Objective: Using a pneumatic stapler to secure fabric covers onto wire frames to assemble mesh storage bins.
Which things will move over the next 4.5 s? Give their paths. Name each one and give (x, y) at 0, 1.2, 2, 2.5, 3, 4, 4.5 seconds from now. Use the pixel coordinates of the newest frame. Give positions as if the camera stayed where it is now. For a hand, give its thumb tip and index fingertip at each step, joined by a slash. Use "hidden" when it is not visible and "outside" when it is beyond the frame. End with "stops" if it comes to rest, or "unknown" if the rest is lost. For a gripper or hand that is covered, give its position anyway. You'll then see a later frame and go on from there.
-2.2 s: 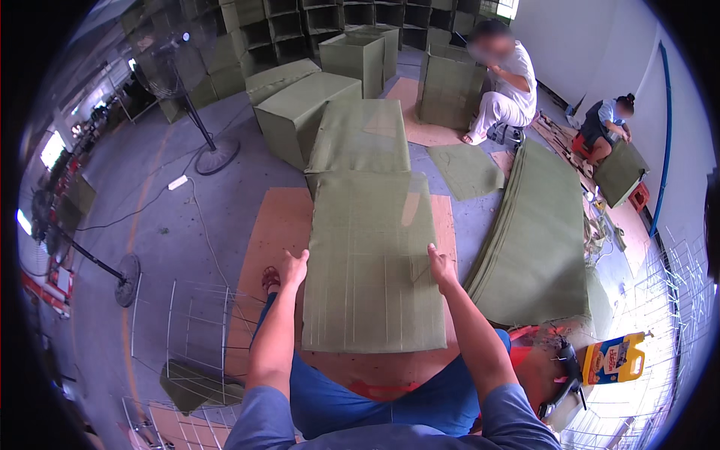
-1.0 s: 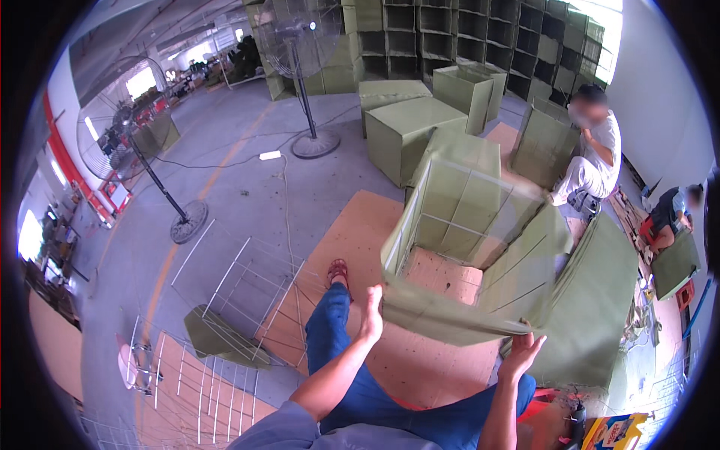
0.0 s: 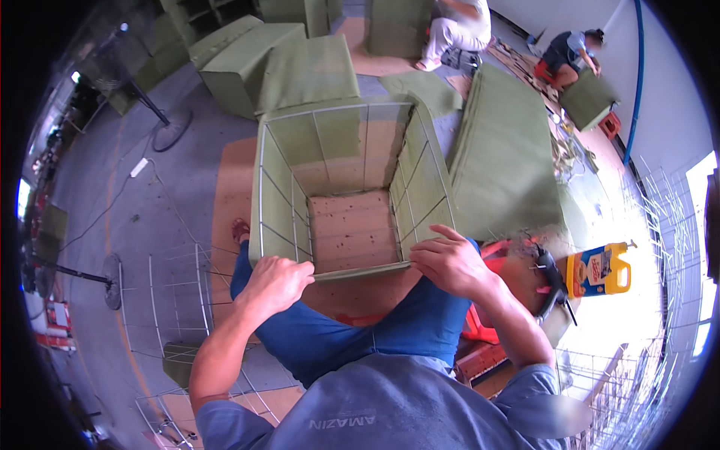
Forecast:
black hot glue gun: (551, 279) (371, 278) (339, 278) (365, 282) (417, 285) (500, 280) (506, 275)
left hand: (311, 278)/(301, 279) (323, 305)/(327, 298) (293, 304)/(311, 309) (317, 304)/(336, 310) (363, 299)/(379, 305) (453, 286)/(459, 303) (463, 284)/(467, 302)
right hand: (423, 265)/(421, 257) (384, 335)/(364, 305) (346, 330)/(328, 304) (372, 330)/(356, 309) (418, 334)/(406, 309) (488, 327)/(488, 314) (490, 321)/(491, 308)

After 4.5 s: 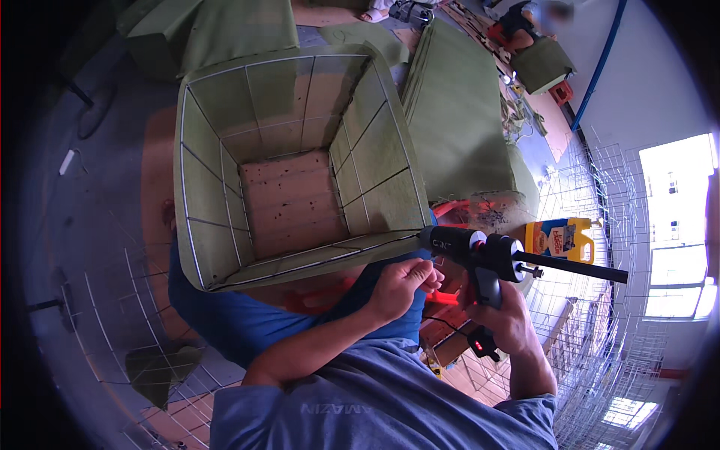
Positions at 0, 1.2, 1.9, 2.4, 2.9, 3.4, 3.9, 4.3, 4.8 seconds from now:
black hot glue gun: (477, 254) (512, 243) stops
left hand: (428, 264)/(433, 281) (355, 267)/(356, 243) (364, 270)/(352, 264) (376, 266)/(370, 264) (382, 254)/(366, 250) (371, 239)/(382, 219) (260, 294)/(227, 279) (242, 270)/(209, 277) (243, 267)/(210, 275)
right hand: (469, 312)/(467, 295) (447, 257)/(452, 245) (420, 254)/(418, 248) (385, 143)/(409, 111) (364, 138)/(401, 113) (354, 241)/(370, 170) (352, 251)/(359, 178) (328, 281)/(338, 231) (309, 272)/(334, 253)

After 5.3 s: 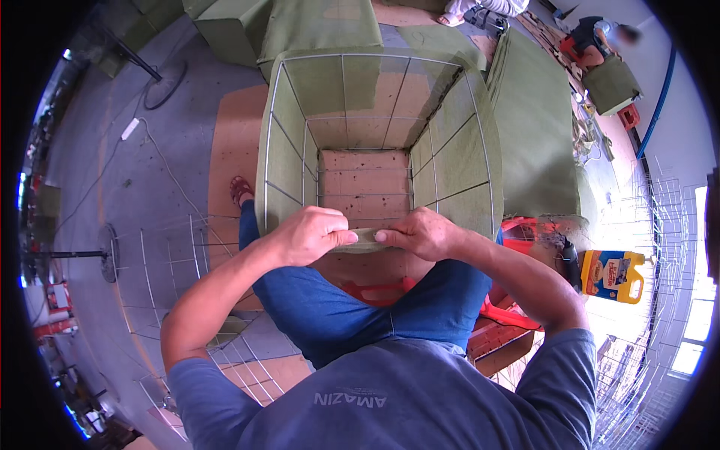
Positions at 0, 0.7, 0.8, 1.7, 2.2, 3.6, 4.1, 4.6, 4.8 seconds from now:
green fabric-covered wire bin: (376, 157) (378, 158) (378, 157) (389, 166) (396, 161) (361, 169) stops
black hot glue gun: (570, 262) (570, 262) (570, 262) (570, 262) (570, 262) (572, 269) (424, 270) (338, 279) (337, 278)
left hand: (357, 239)/(334, 238) (316, 264)/(310, 251) (313, 258)/(307, 250) (381, 269)/(392, 243) (312, 168)/(278, 133) (377, 281)/(373, 275) (351, 318)/(342, 289) (298, 307)/(310, 305) (297, 306)/(311, 305)
right hand: (378, 238)/(392, 243) (378, 243)/(392, 240) (389, 239)/(400, 223) (451, 265)/(460, 254) (488, 193)/(504, 181) (561, 292)/(562, 291) (440, 351)/(404, 290) (362, 345)/(334, 305) (359, 344)/(335, 310)

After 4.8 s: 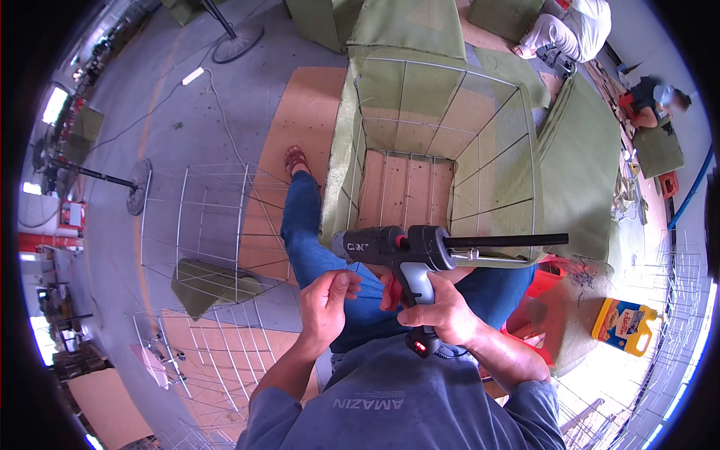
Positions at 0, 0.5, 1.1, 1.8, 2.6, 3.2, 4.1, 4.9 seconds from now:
black hot glue gun: (401, 250) (451, 265) (478, 276) (545, 295) (565, 298) (587, 292) (587, 308) (587, 308)
left hand: (343, 274)/(354, 278) (394, 283)/(398, 286) (421, 291)/(422, 291) (498, 299)/(492, 300) (519, 296)/(511, 302) (514, 319)/(522, 303) (500, 271)/(496, 261) (516, 249)/(521, 240)
right hand: (400, 322)/(383, 285) (442, 332)/(437, 300) (466, 343)/(456, 298) (524, 348)/(525, 320) (539, 346)/(540, 331) (576, 328)/(578, 320) (503, 163)/(527, 141) (502, 206)/(528, 147)

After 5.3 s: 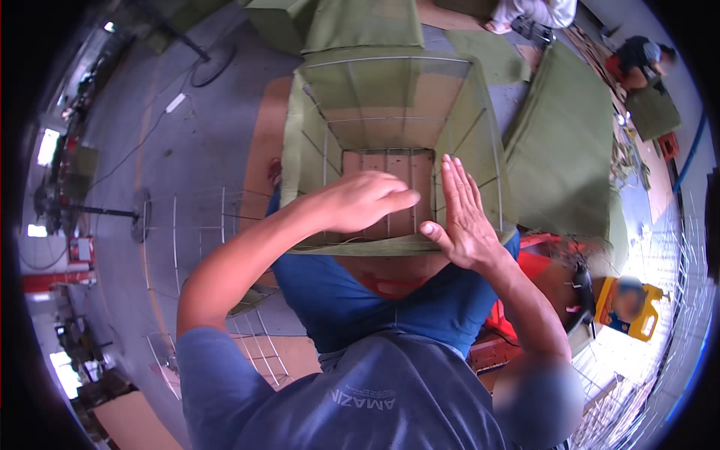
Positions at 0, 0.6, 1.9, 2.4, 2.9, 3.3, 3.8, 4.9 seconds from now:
left hand: (411, 210)/(399, 204) (336, 257)/(302, 252) (315, 261)/(308, 260) (349, 260)/(350, 258) (352, 263)/(350, 238) (287, 155)/(280, 165) (313, 69)/(308, 72) (345, 264)/(337, 263)
right hand: (418, 232)/(448, 165) (382, 270)/(407, 237) (370, 276)/(359, 251) (430, 277)/(426, 254) (444, 258)/(457, 251) (473, 139)/(485, 150) (458, 214)/(454, 229) (574, 309)/(573, 311)

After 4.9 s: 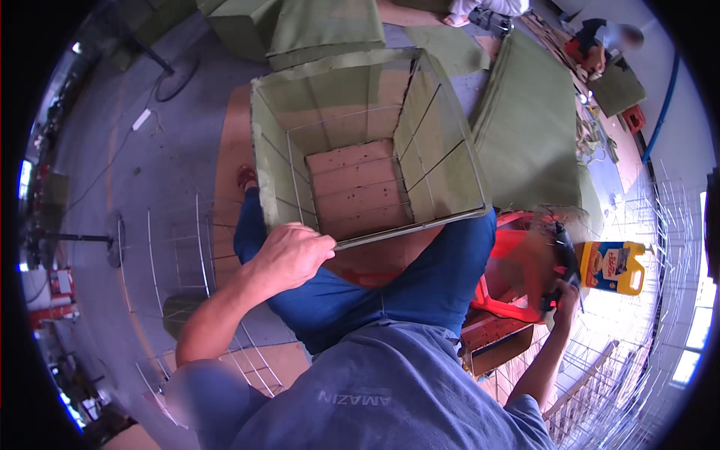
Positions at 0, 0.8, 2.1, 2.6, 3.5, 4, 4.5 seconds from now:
black hot glue gun: (566, 261) (357, 256) (433, 255) (480, 247) (532, 241) (441, 250) (485, 247)
left hand: (328, 255)/(320, 255) (313, 290)/(313, 287) (384, 279)/(382, 276) (427, 271)/(423, 268) (481, 256)/(478, 253) (389, 276)/(388, 273) (434, 267)/(429, 267)
right hand: (558, 281)/(557, 283) (379, 324)/(351, 283) (440, 314)/(423, 271) (478, 310)/(468, 279) (522, 302)/(518, 274) (447, 316)/(429, 275) (484, 309)/(476, 280)

